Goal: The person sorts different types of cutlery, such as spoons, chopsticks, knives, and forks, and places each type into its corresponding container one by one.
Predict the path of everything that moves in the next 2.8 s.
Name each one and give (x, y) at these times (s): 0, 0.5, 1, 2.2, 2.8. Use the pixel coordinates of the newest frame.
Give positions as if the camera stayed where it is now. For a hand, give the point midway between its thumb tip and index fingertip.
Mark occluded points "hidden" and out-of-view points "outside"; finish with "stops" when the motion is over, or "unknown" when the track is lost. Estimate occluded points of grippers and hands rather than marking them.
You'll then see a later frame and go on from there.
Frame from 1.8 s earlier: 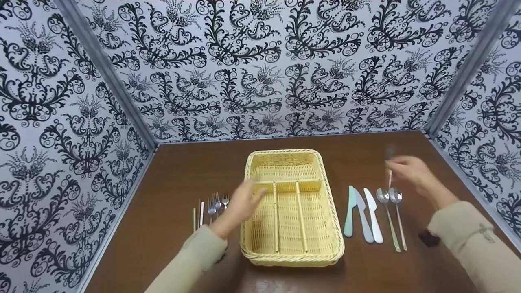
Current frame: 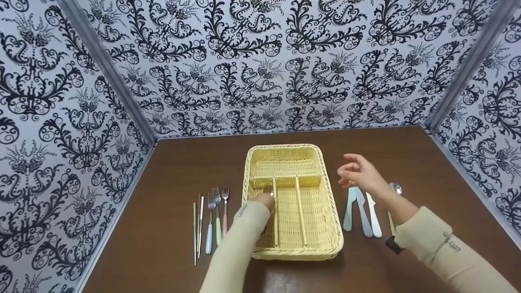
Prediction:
silver metal spoon: (399, 208) (399, 208) (399, 208) (404, 210) (381, 171)
right hand: (343, 166) (359, 164) (403, 204) (405, 211) (381, 172)

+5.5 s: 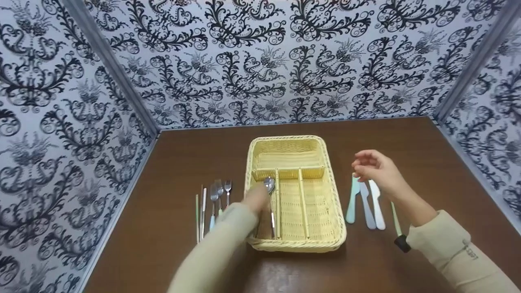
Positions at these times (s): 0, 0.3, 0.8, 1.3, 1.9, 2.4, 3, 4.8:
green-handled spoon: (393, 208) (393, 208) (393, 208) (394, 205) (376, 169) (319, 176) (304, 180) (259, 204)
left hand: (265, 200) (250, 177) (236, 194) (239, 195) (272, 186) (314, 191) (310, 190) unknown
right hand: (356, 164) (392, 178) (395, 205) (394, 205) (376, 169) (320, 178) (305, 183) (352, 168)

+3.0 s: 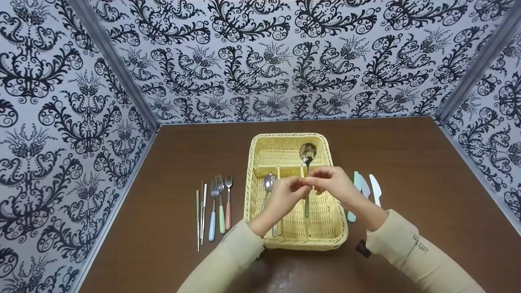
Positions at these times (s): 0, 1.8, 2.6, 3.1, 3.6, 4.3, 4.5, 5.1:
green-handled spoon: (308, 180) (264, 207) stops
white knife: (377, 197) (377, 197) (377, 197) (375, 201) (379, 187) (329, 165) (326, 168) (294, 190)
right hand: (307, 182) (354, 167) (377, 206) (379, 206) (378, 191) (327, 174) (323, 178) (326, 169)

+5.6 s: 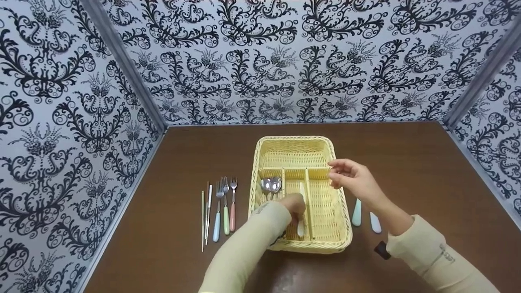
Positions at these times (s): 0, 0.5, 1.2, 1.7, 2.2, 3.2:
grey-blue knife: (374, 217) (374, 217) (374, 217) (375, 205) (373, 205) (345, 165)
right hand: (330, 172) (348, 169) (378, 210) (376, 213) (375, 213) (343, 176)

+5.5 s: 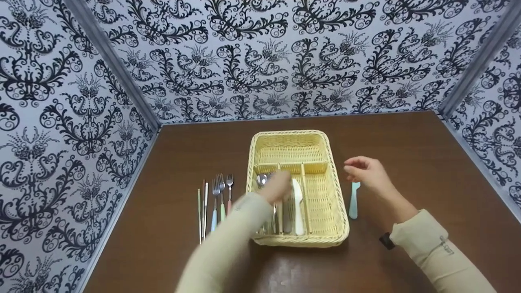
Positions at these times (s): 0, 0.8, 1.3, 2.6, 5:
mint green knife: (354, 195) (354, 193) (355, 192) (319, 163) (293, 207)
left hand: (287, 185) (216, 183) (217, 186) (310, 176) unknown
right hand: (346, 169) (358, 196) (358, 195) (319, 167) (362, 160)

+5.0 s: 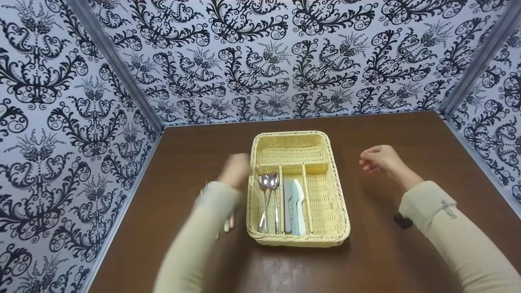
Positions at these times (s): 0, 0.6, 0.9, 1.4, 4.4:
green chopstick: (202, 220) (202, 220) (201, 218) (210, 191) (323, 206)
right hand: (362, 159) (367, 163) (371, 164) (364, 160) (314, 179)

